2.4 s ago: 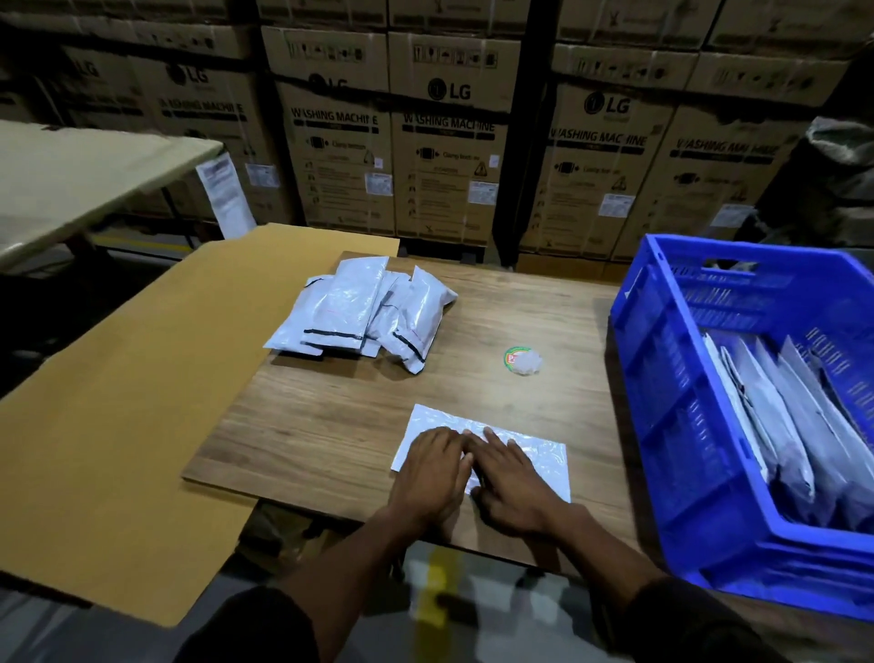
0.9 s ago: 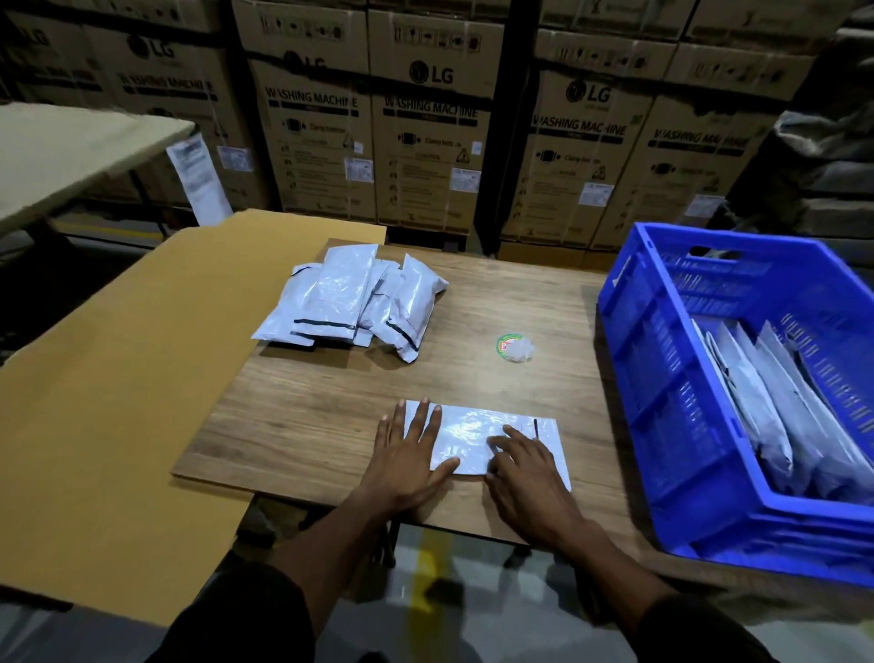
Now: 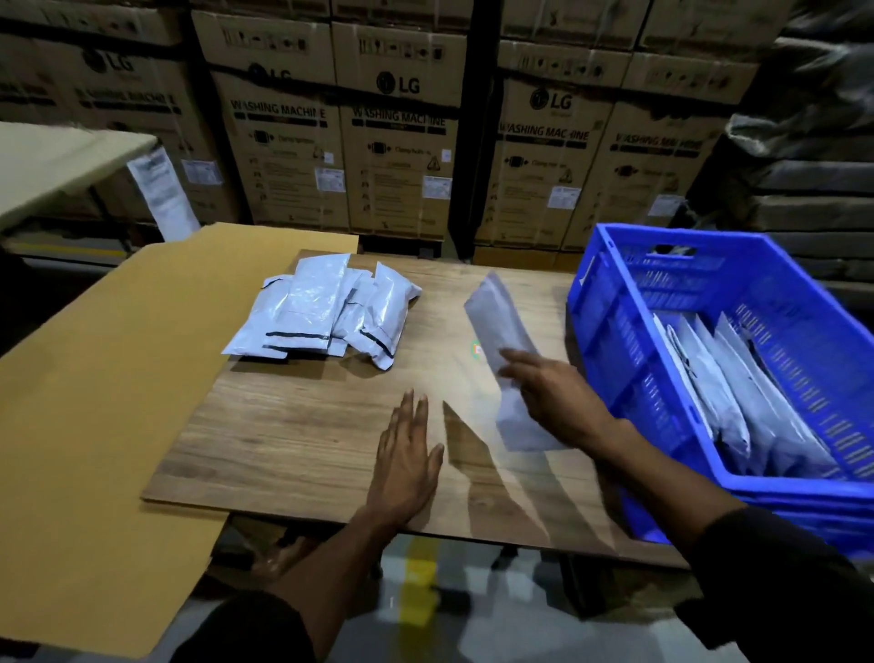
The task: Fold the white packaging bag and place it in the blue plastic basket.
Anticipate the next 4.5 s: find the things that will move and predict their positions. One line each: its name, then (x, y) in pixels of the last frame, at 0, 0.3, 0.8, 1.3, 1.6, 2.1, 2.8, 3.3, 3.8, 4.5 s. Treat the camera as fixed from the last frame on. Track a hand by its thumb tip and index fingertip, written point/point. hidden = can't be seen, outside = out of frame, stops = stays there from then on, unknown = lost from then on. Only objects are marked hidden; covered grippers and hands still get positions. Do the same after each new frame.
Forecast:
white plastic packaging bag: (512, 362) (616, 302) (784, 290) (796, 369) (791, 384) (780, 364) stops
white plastic packaging bag: (382, 313) (382, 313) (382, 313) (382, 313) (382, 313) (382, 313) (382, 313) (422, 332) (454, 408) (446, 429)
left hand: (438, 445)/(421, 399) (493, 460)/(484, 439) (532, 458)/(512, 440) (534, 454)/(513, 428) (534, 454)/(514, 426) (511, 459)/(495, 432) (399, 356)/(368, 313) (407, 382)/(403, 350) (416, 443)/(422, 409) (431, 459)/(417, 422)
right hand: (536, 389)/(503, 373) (637, 333)/(604, 305) (816, 311)/(772, 284) (825, 378)/(783, 365) (800, 392)/(782, 385) (610, 310)/(605, 298) (445, 397)/(446, 391) (455, 389)/(452, 371) (473, 435)/(472, 392) (471, 446)/(465, 426)

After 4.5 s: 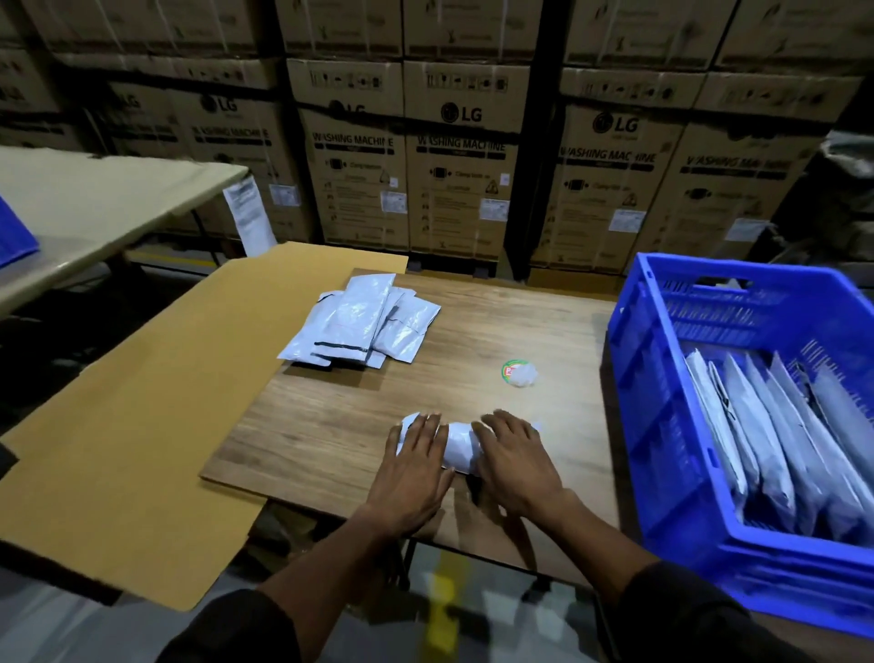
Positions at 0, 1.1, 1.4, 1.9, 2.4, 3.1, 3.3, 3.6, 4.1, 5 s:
left hand: (446, 473)/(438, 436) (449, 467)/(444, 440) (455, 442)/(454, 431) (478, 454)/(477, 425) (467, 437)/(463, 432) (439, 443)/(440, 424) (438, 445)/(442, 427) (440, 448)/(440, 427) (439, 451)/(430, 425) (451, 444)/(453, 426)
right hand: (485, 464)/(483, 445) (461, 465)/(471, 426) (484, 463)/(483, 436) (485, 468)/(488, 433) (482, 465)/(487, 436) (480, 461)/(484, 427) (461, 474)/(472, 444) (453, 441)/(462, 417) (503, 477)/(519, 432) (468, 464)/(478, 435)

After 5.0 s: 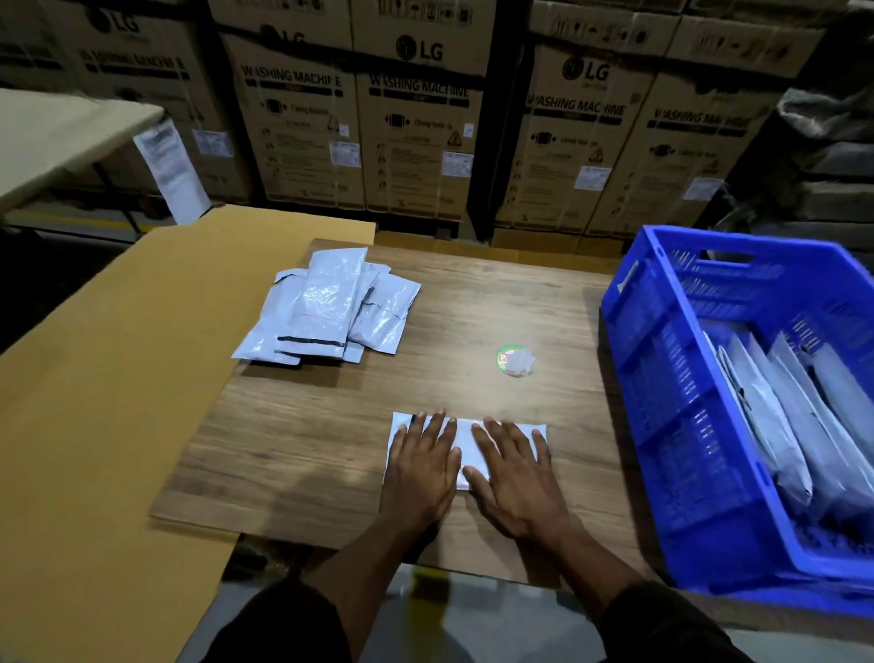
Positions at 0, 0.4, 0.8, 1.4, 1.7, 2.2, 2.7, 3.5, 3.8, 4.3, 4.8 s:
left hand: (452, 450)/(450, 426) (437, 457)/(420, 425) (465, 479)/(465, 437) (448, 453)/(437, 440) (442, 463)/(432, 437) (441, 467)/(431, 435) (439, 467)/(432, 430) (438, 471)/(430, 432) (449, 456)/(440, 420) (459, 460)/(457, 436) (454, 468)/(435, 433)
right hand: (473, 471)/(479, 435) (508, 475)/(525, 424) (490, 479)/(495, 434) (478, 475)/(483, 443) (469, 478)/(471, 438) (500, 481)/(515, 430) (478, 464)/(492, 431) (478, 468)/(488, 429) (480, 466)/(488, 431) (478, 467)/(484, 435) (477, 468)/(482, 436)

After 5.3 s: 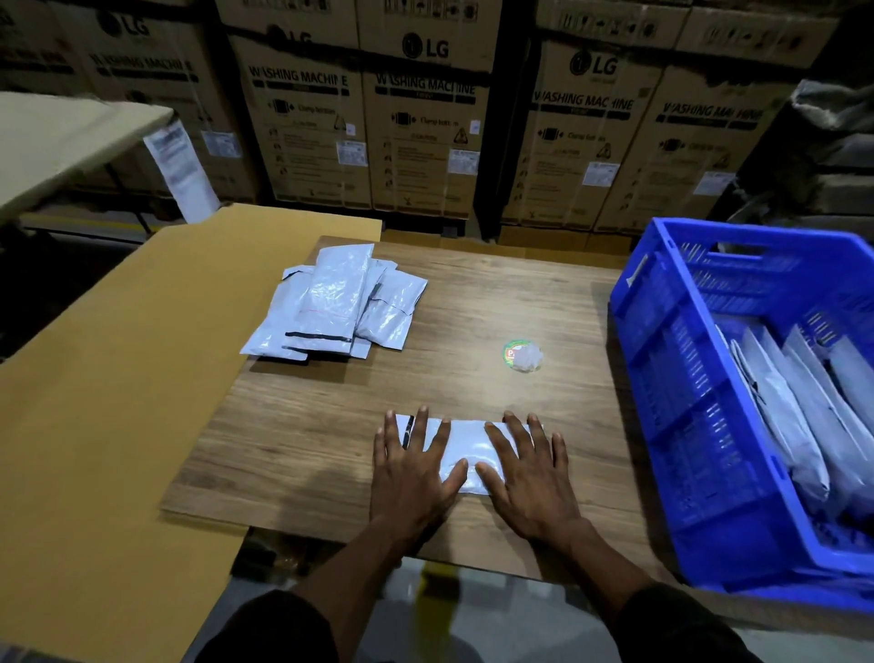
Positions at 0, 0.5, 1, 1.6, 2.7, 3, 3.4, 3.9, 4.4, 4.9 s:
white plastic packaging bag: (467, 455) (468, 444) (473, 444) (451, 446) (476, 472) (477, 470) (476, 469) (476, 470) (479, 474) (470, 473)
left hand: (460, 463)/(442, 426) (469, 473)/(445, 422) (448, 474)/(449, 443) (416, 462)/(434, 428) (465, 459)/(461, 448) (465, 469)/(459, 439) (466, 474)/(456, 438) (465, 480)/(454, 444) (457, 484)/(436, 440) (461, 487)/(460, 452)
right hand: (484, 464)/(493, 431) (486, 482)/(481, 445) (502, 499)/(483, 454) (485, 497)/(474, 497) (491, 497)/(477, 456) (488, 476)/(482, 434) (484, 480)/(477, 437) (482, 477)/(493, 440) (509, 477)/(532, 441) (481, 493)/(476, 459)

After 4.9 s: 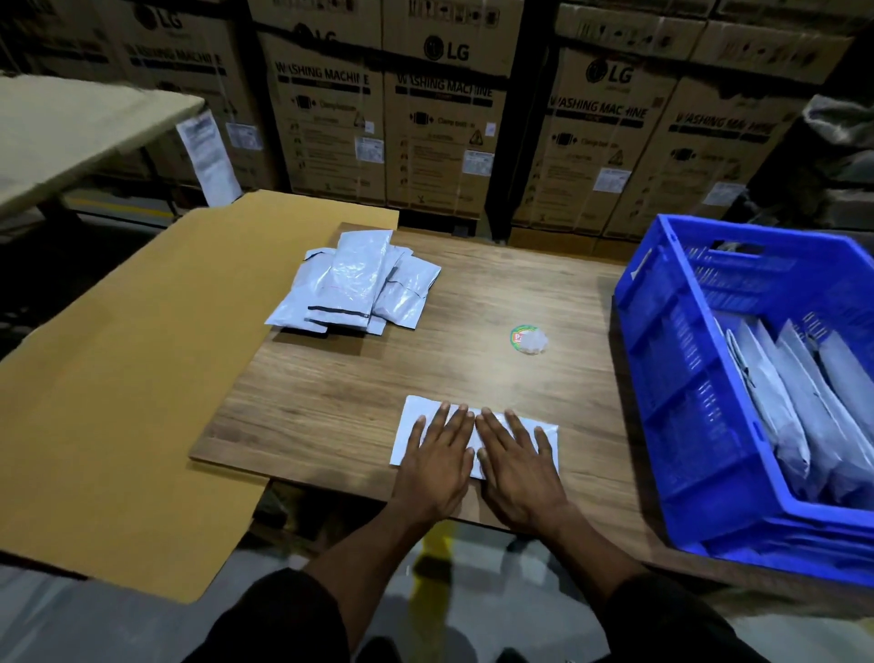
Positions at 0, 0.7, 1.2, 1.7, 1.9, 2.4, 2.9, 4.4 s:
white plastic packaging bag: (475, 440) (476, 442) (478, 443) (469, 434) (471, 438) (477, 395) (618, 323) outside
left hand: (467, 452)/(467, 422) (458, 451)/(451, 415) (464, 466)/(455, 424) (423, 460)/(448, 420) (431, 433)/(461, 403) (437, 414)/(442, 359) (506, 451)/(494, 413) (777, 303)/(761, 269)
right hand: (485, 457)/(481, 429) (497, 460)/(510, 417) (482, 480)/(489, 430) (510, 486)/(493, 433) (519, 516)/(476, 488) (506, 459)/(489, 442) (622, 362)/(613, 322) outside

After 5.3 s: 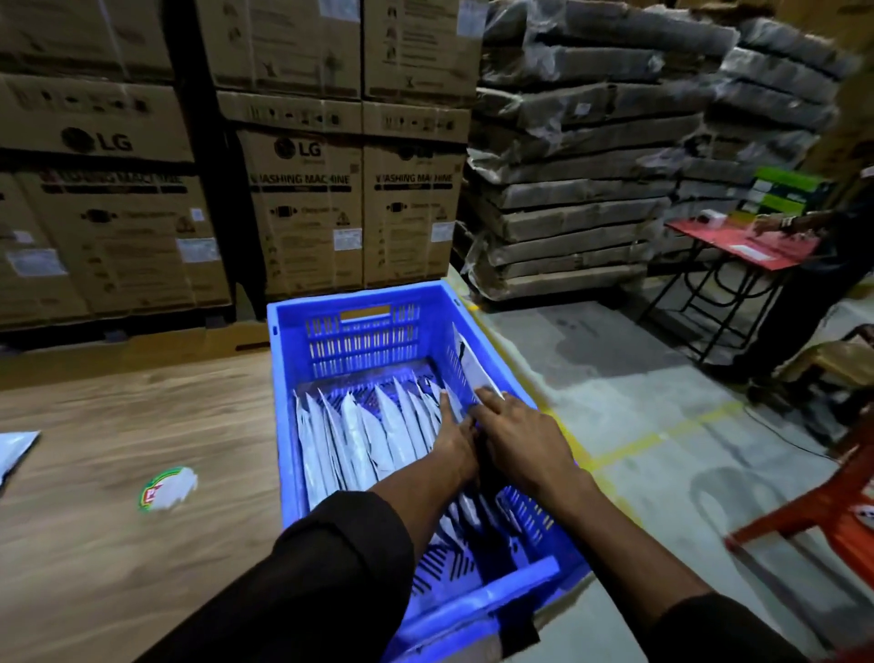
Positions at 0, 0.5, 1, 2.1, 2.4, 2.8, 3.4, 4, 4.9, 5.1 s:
white plastic packaging bag: (481, 403) (475, 427) (474, 444) (458, 407) stops
white plastic packaging bag: outside outside outside outside outside outside (97, 618) outside outside outside
left hand: (486, 476)/(499, 422) (472, 483)/(474, 447) (427, 445)/(376, 422) (30, 528)/(6, 503) outside outside outside outside outside/(31, 657) outside
right hand: (488, 438)/(476, 417) (472, 439)/(463, 420) (432, 445)/(441, 409) (47, 462)/(73, 424) outside/(8, 552) outside/(12, 560) (28, 637)/(85, 583) outside/(89, 662) outside/(76, 647) outside/(70, 652)

